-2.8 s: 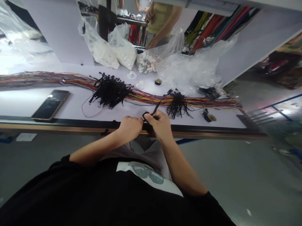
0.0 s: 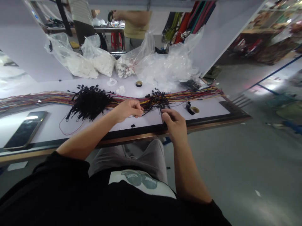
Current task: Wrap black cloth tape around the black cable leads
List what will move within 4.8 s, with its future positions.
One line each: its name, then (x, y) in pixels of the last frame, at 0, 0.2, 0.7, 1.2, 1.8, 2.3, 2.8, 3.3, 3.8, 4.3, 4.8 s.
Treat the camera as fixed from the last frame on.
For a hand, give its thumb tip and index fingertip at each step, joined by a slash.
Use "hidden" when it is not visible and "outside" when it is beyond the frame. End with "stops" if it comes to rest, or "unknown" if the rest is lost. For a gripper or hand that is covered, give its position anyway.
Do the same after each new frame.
large black cloth tape roll: (165, 117) (154, 117) (143, 124) (138, 129) (138, 128) (143, 129) (141, 132) (140, 132) (129, 116) (137, 128) (131, 113)
black cable lead: (143, 114) (140, 123) (138, 129) (129, 121) (130, 123) (133, 126) (136, 125) (137, 125) (135, 131) (139, 124) (137, 121)
left hand: (143, 113)/(139, 111) (140, 127)/(139, 125) (140, 131)/(137, 131) (129, 121)/(129, 123) (132, 128)/(131, 130) (136, 126)/(135, 119) (133, 126)/(135, 126) (135, 126)/(134, 128) (137, 131)/(132, 131) (134, 128)/(134, 127) (134, 123)/(134, 120)
right hand: (162, 113)/(160, 111) (154, 112)/(153, 113) (142, 120)/(143, 122) (138, 132)/(140, 115) (134, 134)/(136, 119) (145, 124)/(142, 125) (137, 126)/(136, 127) (137, 127)/(136, 127) (136, 125)/(130, 121) (138, 120)/(142, 127) (136, 118)/(139, 120)

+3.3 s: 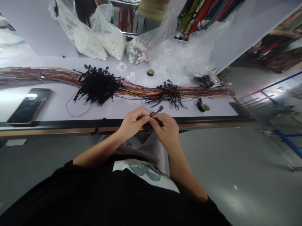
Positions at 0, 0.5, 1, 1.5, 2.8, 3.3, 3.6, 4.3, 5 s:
large black cloth tape roll: (152, 124) (145, 106) (151, 118) (145, 102) (147, 104) (137, 106) (140, 109) (146, 114) (136, 108)
left hand: (149, 117)/(148, 119) (154, 122)/(146, 121) (148, 119)/(147, 117) (146, 114)/(147, 111) (147, 114)/(146, 112) (145, 112)/(146, 114) unknown
right hand: (150, 118)/(148, 118) (151, 116)/(144, 110) (153, 111)/(156, 119) (150, 108)/(153, 110) (150, 111)/(152, 114) (151, 108)/(154, 113) (151, 112)/(154, 115) (150, 110)/(152, 114) (148, 110)/(152, 114)

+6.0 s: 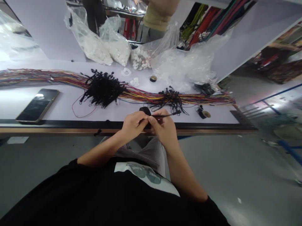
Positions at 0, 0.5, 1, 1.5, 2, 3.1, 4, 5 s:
large black cloth tape roll: (145, 116) (144, 112) (148, 131) (146, 111) (142, 111) (147, 110) (147, 126) (148, 121)
black cable lead: (155, 116) (154, 123) (156, 121) (155, 117) (158, 119) (166, 117) (171, 118) (170, 127)
left hand: (147, 118)/(147, 121) (143, 109)/(151, 117) (150, 137)/(147, 122) (147, 118)/(146, 121) (149, 125)/(147, 122) (152, 116)/(150, 120) (153, 141)/(149, 122) unknown
right hand: (149, 115)/(152, 117) (152, 118)/(158, 123) (154, 115)/(158, 121) (148, 114)/(153, 116) (149, 115)/(155, 119) (152, 115)/(155, 117) (155, 113)/(157, 120) (149, 117)/(149, 121)

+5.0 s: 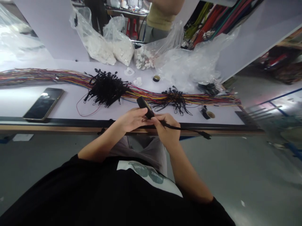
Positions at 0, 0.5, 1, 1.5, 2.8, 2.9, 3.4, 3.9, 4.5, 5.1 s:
large black cloth tape roll: (151, 121) (152, 119) (152, 125) (154, 115) (161, 109) (160, 111) (165, 111) (162, 111) (198, 114) (197, 115)
black cable lead: (174, 127) (176, 120) (180, 117) (156, 95) (154, 104) (155, 106) (146, 117) (102, 90) hidden hidden
black cable lead: hidden hidden hidden hidden hidden hidden hidden hidden (156, 97) (150, 90)
right hand: (153, 117)/(153, 121) (157, 114)/(159, 121) (153, 113)/(153, 117) (150, 116)/(148, 112) (159, 109)/(156, 105) (157, 114)/(155, 106) (145, 113)/(147, 118) (156, 113)/(157, 109) (193, 117)/(197, 111) (193, 116)/(196, 111)

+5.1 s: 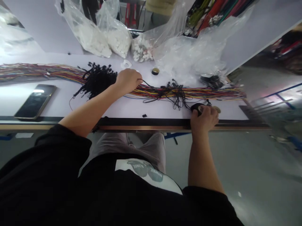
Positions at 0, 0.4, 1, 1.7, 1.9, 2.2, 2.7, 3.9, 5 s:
large black cloth tape roll: (198, 110) (199, 110) (199, 110) (199, 110) (199, 110) (199, 110) (199, 110) (165, 118) (153, 122)
black cable lead: (148, 85) (141, 89) (142, 102) (137, 91) (133, 93) (147, 104) (153, 116) (147, 112) (146, 114)
black cable lead: hidden hidden (147, 97) (143, 95) (145, 100) (145, 103) stops
left hand: (141, 81)/(141, 84) (135, 88)/(138, 90) (143, 104)/(141, 108) (135, 95)/(135, 97) (133, 96)/(133, 99) (145, 110)/(146, 108) (150, 119)/(148, 119) (152, 116)/(153, 110) (147, 115)/(147, 112)
right hand: (194, 111)/(197, 106) (155, 101)/(155, 98) (143, 102)/(140, 99) (145, 99)/(139, 100) (148, 100)/(141, 93) (152, 97)/(151, 96) (156, 109)/(155, 103) (167, 128)/(165, 118) (155, 117)/(149, 117)

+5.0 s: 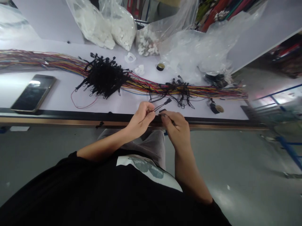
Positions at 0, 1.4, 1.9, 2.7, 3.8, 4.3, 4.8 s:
large black cloth tape roll: (160, 120) hidden (155, 106) (154, 131) (156, 113) (150, 101) (153, 132)
black cable lead: (153, 110) (166, 113) (156, 111) (164, 116) (162, 114) (161, 115) (165, 114)
right hand: (162, 115)/(155, 114) (166, 114)/(160, 109) (157, 111)/(155, 109) (160, 110)/(162, 114) (163, 109)/(163, 113) (158, 111)/(159, 115) (159, 109)/(163, 115)

